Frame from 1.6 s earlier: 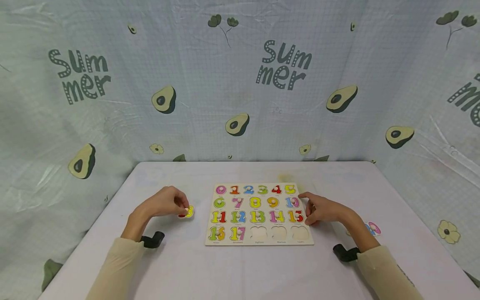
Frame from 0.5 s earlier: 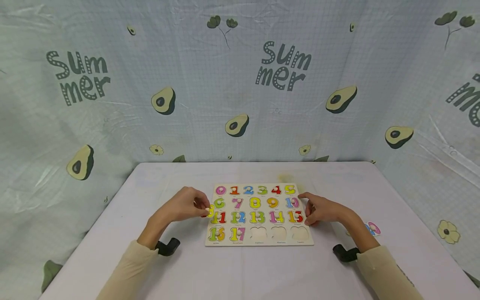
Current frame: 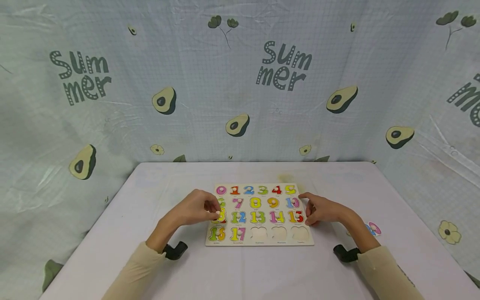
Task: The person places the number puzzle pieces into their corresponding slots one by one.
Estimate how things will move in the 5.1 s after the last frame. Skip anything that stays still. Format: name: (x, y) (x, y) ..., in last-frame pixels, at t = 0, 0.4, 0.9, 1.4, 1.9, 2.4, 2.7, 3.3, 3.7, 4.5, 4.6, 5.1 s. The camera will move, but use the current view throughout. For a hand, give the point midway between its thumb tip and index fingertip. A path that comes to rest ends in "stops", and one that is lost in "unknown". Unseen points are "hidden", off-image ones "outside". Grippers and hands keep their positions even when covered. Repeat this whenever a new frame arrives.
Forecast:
red and yellow number 18 piece: (220, 216) (226, 218) (237, 220) (250, 226) (259, 231) stops
left hand: (216, 216) (223, 219) (234, 221) (247, 227) (256, 231) (260, 232) (260, 234) (259, 234) (245, 208) (204, 188) (204, 189) (206, 193)
right hand: (298, 211) (298, 211) (298, 210) (298, 210) (299, 211) (299, 211) (299, 210) (298, 210) (299, 211) (300, 203) (304, 199) (332, 205)

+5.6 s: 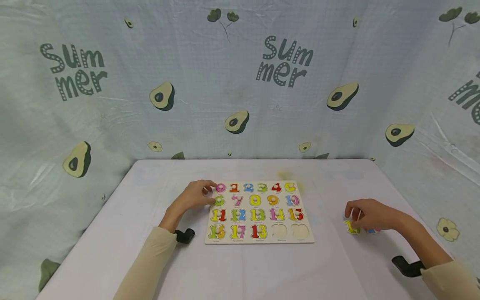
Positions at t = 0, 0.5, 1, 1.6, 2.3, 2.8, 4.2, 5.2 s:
yellow and green number 19 piece: (353, 227) (352, 227) (352, 227) (350, 227) (334, 217) (314, 212) (279, 230) (279, 231)
right hand: (345, 224) (348, 230) (348, 229) (347, 228) (330, 219) (311, 212) (277, 229) (275, 232)

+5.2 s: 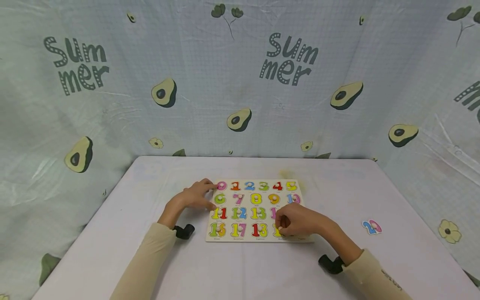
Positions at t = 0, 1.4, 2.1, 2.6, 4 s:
right hand: (276, 231) (303, 211) (345, 203) (362, 218) (367, 224)

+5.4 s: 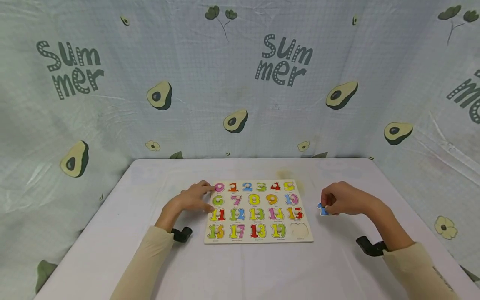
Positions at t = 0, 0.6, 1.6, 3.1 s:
blue and pink number 20 piece: (325, 210) (309, 213) (300, 228) (299, 231)
right hand: (322, 211) (305, 213) (295, 228) (294, 232)

